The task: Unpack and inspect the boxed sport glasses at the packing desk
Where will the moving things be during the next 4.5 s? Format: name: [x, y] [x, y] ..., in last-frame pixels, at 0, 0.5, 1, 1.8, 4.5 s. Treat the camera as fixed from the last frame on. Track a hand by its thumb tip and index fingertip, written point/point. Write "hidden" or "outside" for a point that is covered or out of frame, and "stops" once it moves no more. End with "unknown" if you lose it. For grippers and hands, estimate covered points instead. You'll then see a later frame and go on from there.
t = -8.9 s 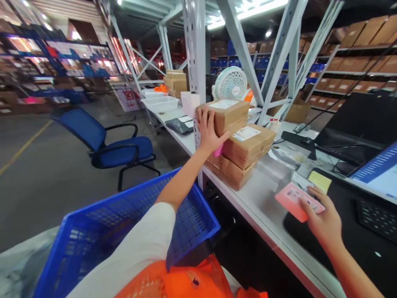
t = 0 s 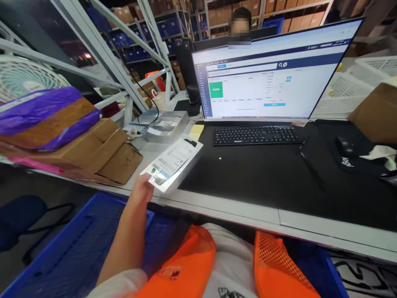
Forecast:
white sport glasses box: [172, 165] [209, 158] [228, 154] [234, 146] [221, 139]
gray barcode scanner: hidden hidden hidden [393, 183] [362, 181]
left hand: [150, 174]/[158, 163] [184, 159]/[188, 151] [221, 136]/[223, 119] [229, 162]/[212, 136] [223, 155]/[201, 135]

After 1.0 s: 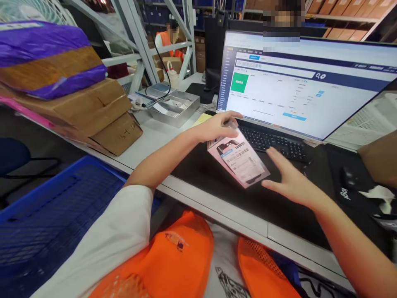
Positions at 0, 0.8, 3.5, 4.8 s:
white sport glasses box: [239, 157] [243, 149] [232, 138] [238, 150]
gray barcode scanner: hidden outside [372, 225] [388, 226]
left hand: [238, 137]/[243, 119] [234, 164]/[223, 133] [229, 155]/[211, 128] [229, 153]/[231, 146]
right hand: [262, 179]/[264, 151] [284, 170]/[282, 158] [338, 233]/[339, 229] [334, 195]/[335, 196]

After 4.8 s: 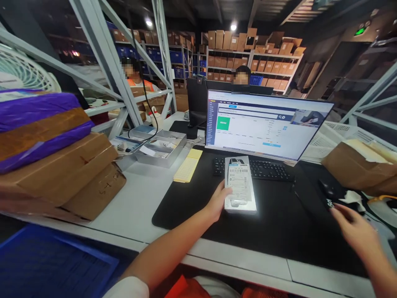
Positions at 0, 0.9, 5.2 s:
left hand: [233, 188]/[231, 180] [227, 181]/[222, 173] unknown
right hand: [330, 210]/[330, 210] [269, 210]/[262, 193] [259, 215]/[260, 190]

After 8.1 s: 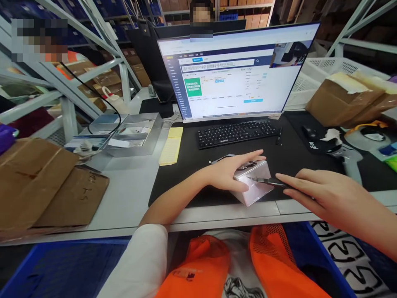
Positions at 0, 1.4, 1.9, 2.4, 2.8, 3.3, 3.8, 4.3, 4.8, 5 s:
white sport glasses box: [251, 180] [252, 186] [240, 152] [251, 166] [255, 171] [258, 175] [256, 173] [244, 159] [249, 157] [249, 158]
black utility knife: [273, 182] hidden [320, 155] [275, 161] [280, 165] [286, 167] [277, 158] [270, 151] [275, 153] [274, 156]
left hand: [247, 192]/[265, 149] [252, 203]/[271, 161] [247, 167]/[232, 124] [262, 188]/[238, 148] [267, 197]/[247, 159] [269, 200]/[252, 163] [264, 194]/[249, 158] [244, 161]/[242, 147] [248, 177]/[238, 140] [249, 178]/[239, 141]

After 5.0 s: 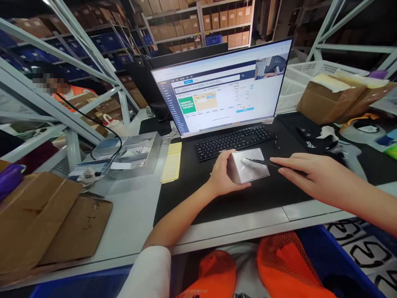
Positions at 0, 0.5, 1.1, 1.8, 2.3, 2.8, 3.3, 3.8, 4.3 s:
white sport glasses box: [247, 166] [256, 177] [261, 183] [258, 181] [252, 174] [256, 172] [260, 179] [264, 182] [264, 181]
black utility knife: [269, 164] [279, 167] [291, 172] [301, 164] [282, 158] [283, 166] [283, 171] [293, 171] [319, 162]
left hand: [251, 187]/[235, 151] [260, 200]/[250, 162] [264, 206]/[259, 169] [261, 200]/[250, 164] [249, 182]/[242, 154] [246, 192]/[243, 154] [251, 197]/[253, 164] [254, 199]/[260, 170] [250, 196]/[256, 166]
right hand: [281, 170]/[269, 159] [296, 174]/[282, 163] [312, 176]/[295, 167] [318, 166]/[306, 162] [288, 166]/[278, 158] [297, 174]/[283, 161] [303, 182]/[286, 166] [321, 187]/[300, 170] [335, 166]/[325, 160]

